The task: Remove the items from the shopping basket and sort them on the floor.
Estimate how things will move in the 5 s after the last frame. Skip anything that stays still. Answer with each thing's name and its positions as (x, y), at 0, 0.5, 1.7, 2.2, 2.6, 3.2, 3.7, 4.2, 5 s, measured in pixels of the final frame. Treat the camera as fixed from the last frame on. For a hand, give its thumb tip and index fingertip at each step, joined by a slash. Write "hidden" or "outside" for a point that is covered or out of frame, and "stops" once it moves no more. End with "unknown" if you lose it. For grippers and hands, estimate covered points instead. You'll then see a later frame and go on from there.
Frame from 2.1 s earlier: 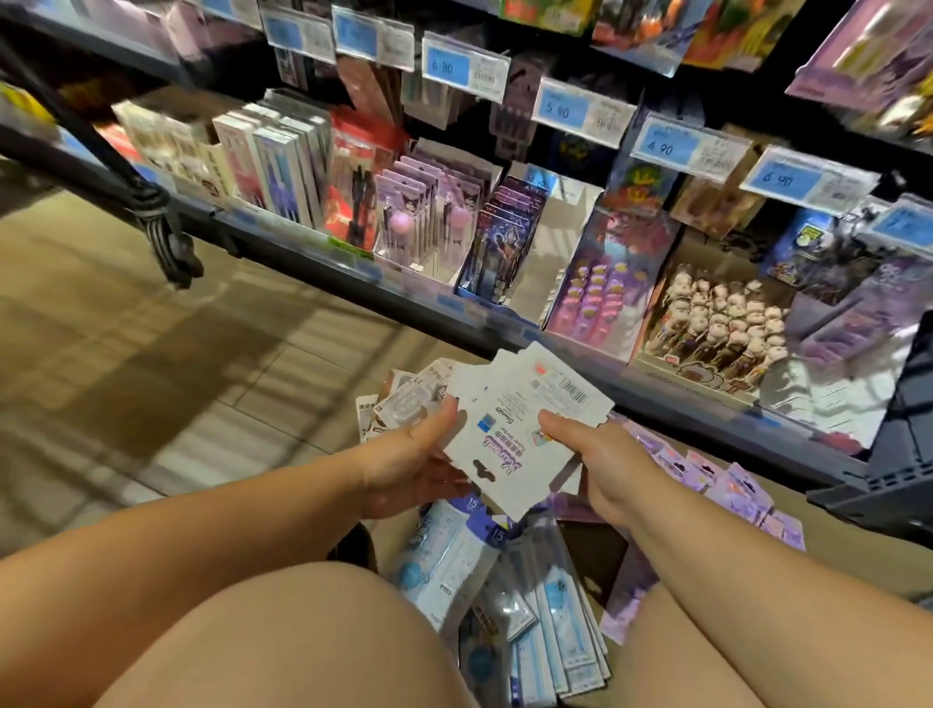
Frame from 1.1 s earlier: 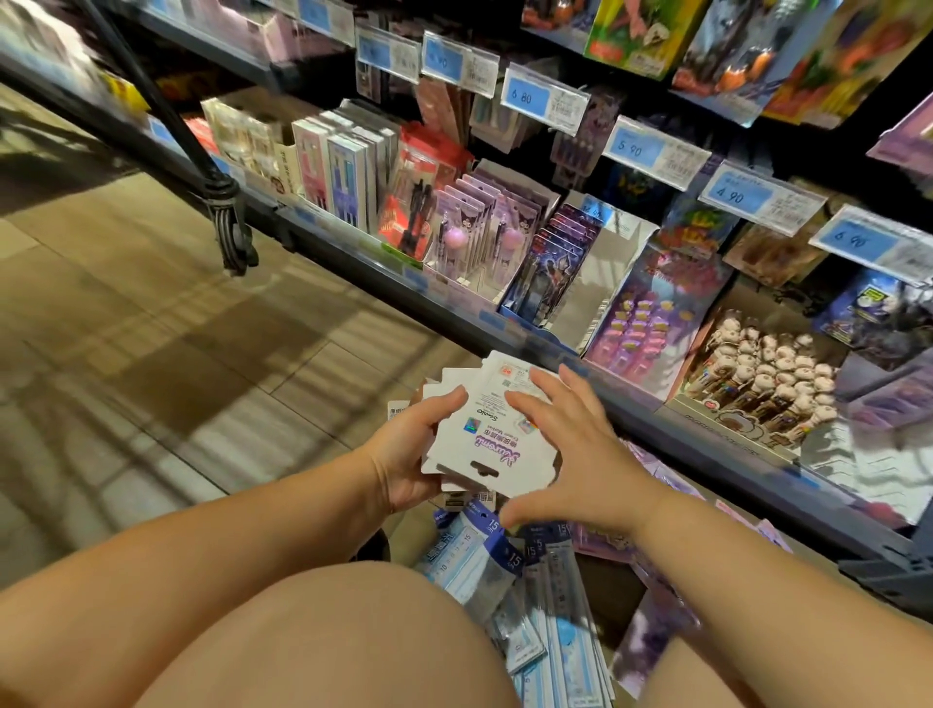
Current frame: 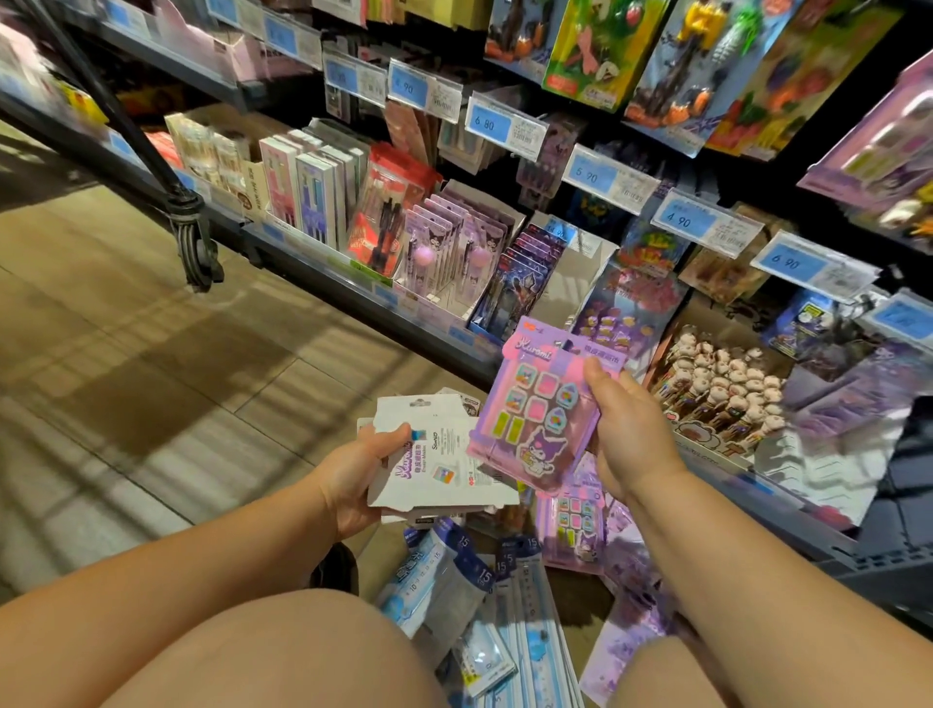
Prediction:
pink eraser packs: (545, 404) (447, 433) (502, 451) (557, 487) (585, 500) hidden hidden hidden (595, 477)
pink eraser pack: (437, 474) (426, 494) (418, 492) (426, 501) (431, 499) (458, 471) (462, 453) (479, 461) (512, 514)
left hand: (412, 434)/(426, 442) (421, 437)/(438, 440) (414, 449)/(427, 452) (435, 465)/(445, 451) (438, 467)/(447, 454) (449, 438)/(461, 431) (445, 419)/(448, 409) (443, 451)/(444, 397) (512, 470)/(516, 460)
right hand: (583, 345)/(576, 357) (448, 459)/(439, 428) (530, 437)/(516, 431) (568, 484)/(578, 480) (605, 492)/(606, 503) (473, 477)/(473, 463) (483, 472)/(475, 439) (512, 451)/(517, 431) (638, 481)/(630, 488)

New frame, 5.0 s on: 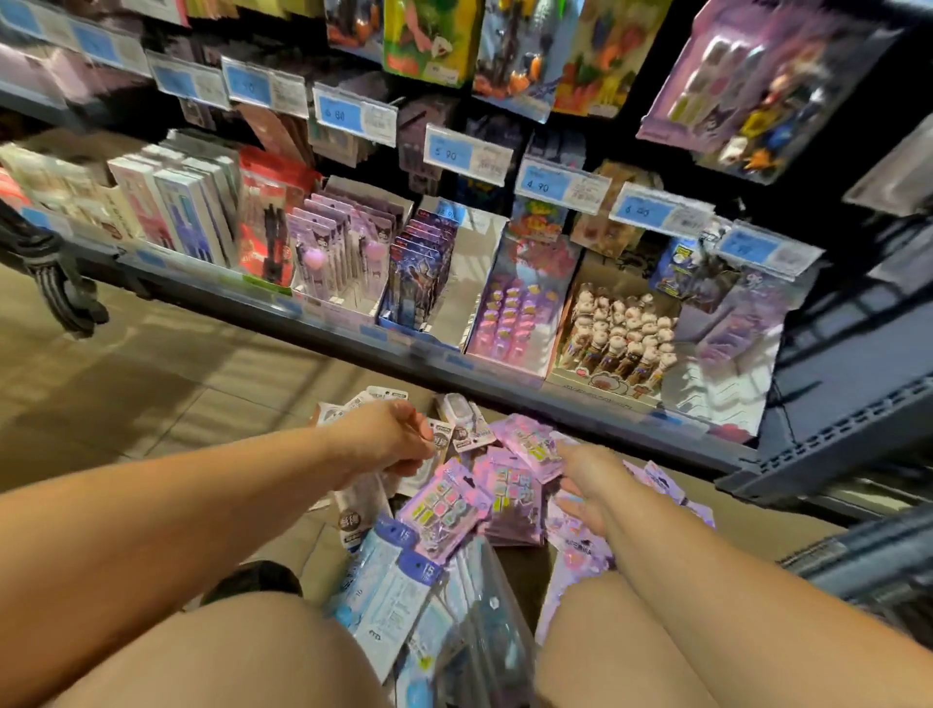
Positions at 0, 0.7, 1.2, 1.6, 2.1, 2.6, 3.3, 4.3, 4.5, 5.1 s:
white correction tape pack: hidden (843, 635) (843, 635) (843, 635) (840, 636) (840, 633) (855, 640) outside outside outside
stack of pink eraser packs: hidden hidden (831, 699) (831, 699) (831, 699) (838, 699) outside outside outside outside
left hand: (425, 455)/(424, 444) outside/(898, 536) outside/(896, 506) outside/(914, 495) outside/(915, 494) outside/(904, 496) (928, 597)/(892, 499) outside/(889, 498) outside outside
right hand: (551, 440)/(548, 448) outside outside (896, 668)/outside (849, 638)/(900, 662) (851, 636)/(920, 679) (851, 646)/(892, 663) outside outside outside

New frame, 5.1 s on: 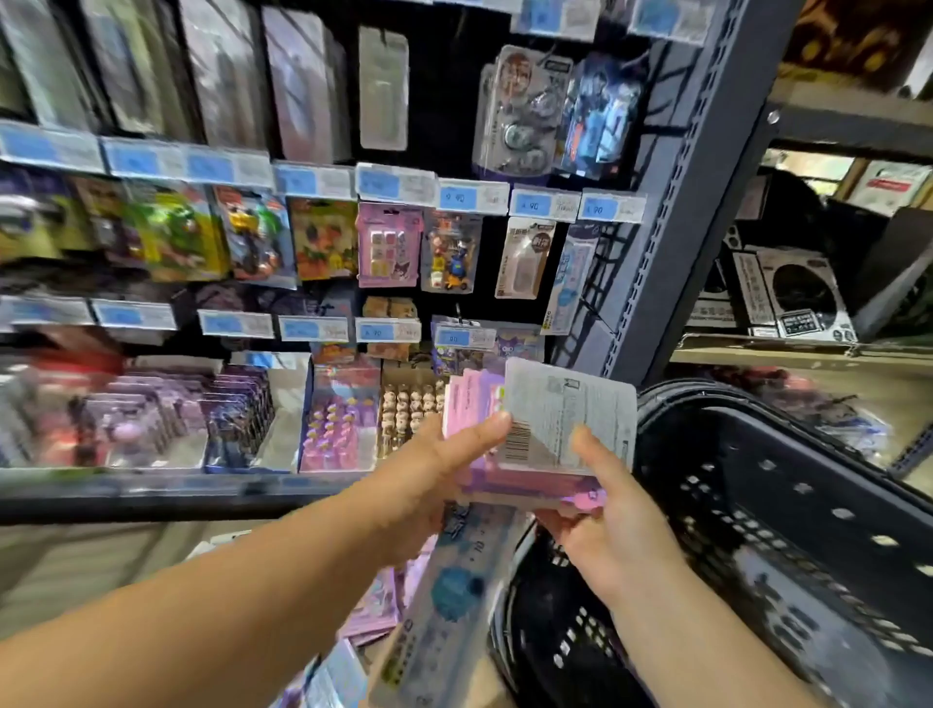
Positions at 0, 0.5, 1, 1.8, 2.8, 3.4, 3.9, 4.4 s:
white correction tape pack: (566, 418) (319, 384) (228, 401) (164, 375) (171, 426) (209, 412) (285, 381) (305, 455)
blue ruler pack: (452, 599) (270, 589) (202, 581) (238, 580) outside stops
stack of pink eraser packs: (488, 445) (295, 450) (221, 456) (175, 439) (167, 483) (200, 478) (201, 465) (92, 444)
left hand: (526, 430)/(477, 408) (269, 404)/(299, 403) (193, 415)/(199, 435) (129, 395)/(127, 401) (137, 439)/(127, 462) (126, 398)/(177, 453) (166, 421)/(172, 456) (40, 409)/(51, 434)
right hand: (569, 436)/(549, 425) (322, 399)/(320, 413) (231, 412)/(236, 423) (232, 471)/(233, 429) (214, 444)/(248, 394) (245, 409)/(248, 414) (326, 367)/(318, 372) (350, 452)/(342, 456)

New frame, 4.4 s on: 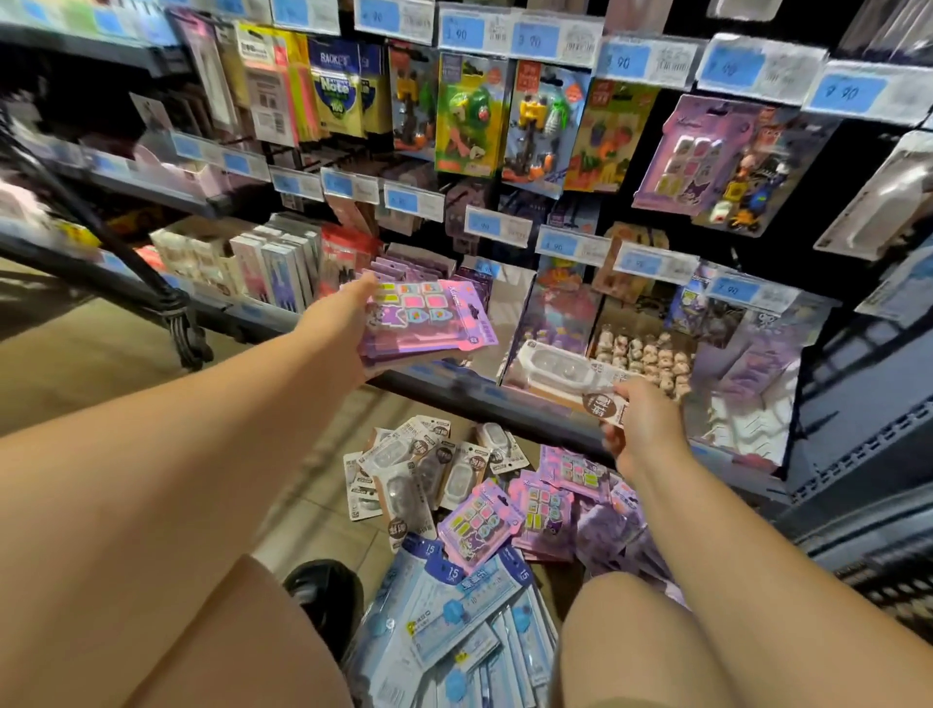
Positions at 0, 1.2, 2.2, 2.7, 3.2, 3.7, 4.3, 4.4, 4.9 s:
white correction tape pack: (571, 382) (454, 453) stops
stack of pink eraser packs: (423, 318) (437, 345) (476, 326) (480, 405) (547, 486) (502, 493) stops
pink eraser pack: hidden hidden (404, 291) (418, 394) (428, 426) (440, 435) (461, 424) (458, 420) (468, 429)
left hand: (383, 276)/(386, 300) (407, 286)/(412, 321) (444, 319)/(448, 303) (433, 402)/(438, 403) (412, 407)/(412, 409) (424, 394)/(428, 402) (449, 386)/(461, 397) (437, 406)/(445, 400) (448, 419)/(444, 419)
right hand: (615, 395)/(610, 396) (459, 357)/(477, 338) (494, 316)/(484, 325) (487, 399)/(503, 392) (546, 475)/(554, 468) (466, 396)/(454, 416) (465, 389)/(464, 396) (470, 390)/(466, 395) (469, 420)/(469, 411)

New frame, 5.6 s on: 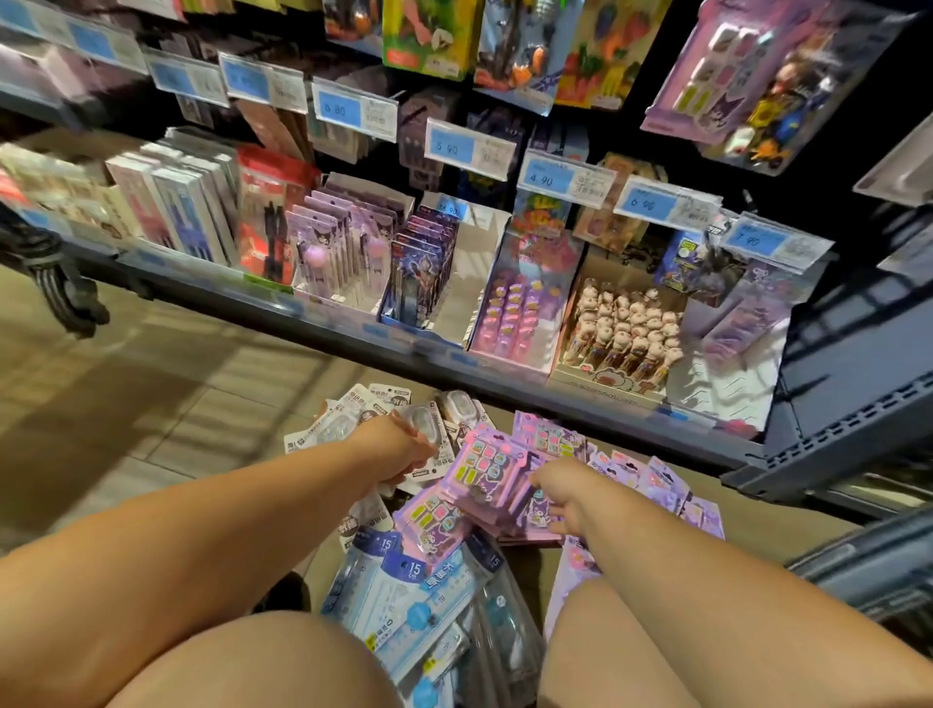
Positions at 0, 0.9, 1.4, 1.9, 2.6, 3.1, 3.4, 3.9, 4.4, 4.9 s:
purple corner clip pack: hidden outside outside outside outside outside outside (900, 690) (915, 683) outside
pink eraser pack: hidden hidden hidden hidden hidden hidden hidden (847, 694) (867, 706) outside
left hand: (433, 453)/(424, 459) outside/(914, 521) (913, 614)/(898, 523) (894, 615)/(888, 525) (902, 620)/(900, 527) (904, 618)/(902, 526) (896, 613)/(895, 523) (899, 614)/(901, 525) (906, 614)/(902, 526) (917, 640)/(915, 536)
right hand: (537, 483)/(536, 480) outside outside outside outside outside outside outside/(885, 690) outside/(899, 694) outside

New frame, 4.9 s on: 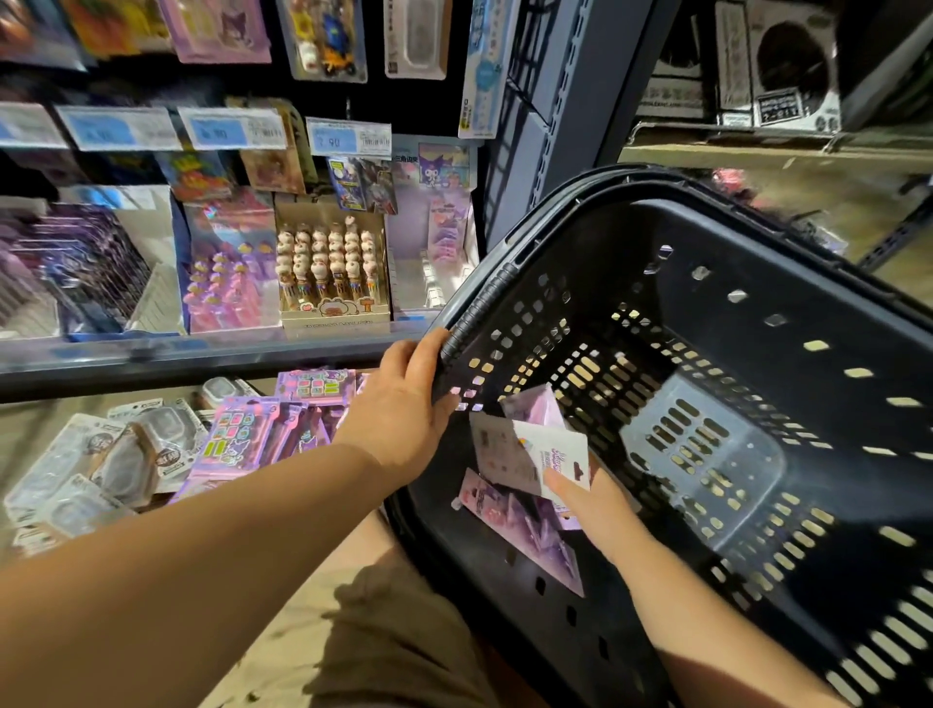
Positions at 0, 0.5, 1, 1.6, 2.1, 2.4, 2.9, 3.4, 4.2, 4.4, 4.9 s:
purple corner clip pack: (536, 416) (552, 502) (531, 445) (544, 451) (540, 485) (483, 520) (413, 484) (411, 473) (404, 474) (405, 482) (447, 510)
pink eraser pack: (529, 455) (556, 436) (583, 394) (677, 372) (556, 410) (511, 428) (450, 398) (452, 394) (455, 393) (461, 394) (490, 406)
purple corner clip pack: (520, 528) (527, 538) hidden hidden hidden (579, 473) (579, 473) (563, 464) (546, 481) (548, 495) (606, 553)
blue ruler pack: (601, 451) (601, 451) (601, 451) (601, 451) (601, 451) (601, 451) (601, 451) (569, 435) (547, 450) (574, 488) (675, 595)
left hand: (454, 392)/(439, 322) (473, 473)/(472, 389) (542, 406)/(536, 405) (544, 406)/(554, 407) (582, 376)/(574, 388) (536, 449)/(524, 412) (471, 428)/(450, 359) (463, 425)/(448, 371) (468, 421)/(457, 373) (470, 419)/(466, 374) (514, 425)/(498, 379)
right hand: (546, 469)/(557, 461) (570, 454)/(568, 438) (598, 425)/(572, 408) (686, 405)/(661, 364) (632, 481)/(568, 403) (653, 410)/(592, 409) (573, 500)/(612, 478) (554, 454)/(590, 476) (529, 509)/(560, 486) (535, 523)/(561, 502) (548, 524)/(578, 525)

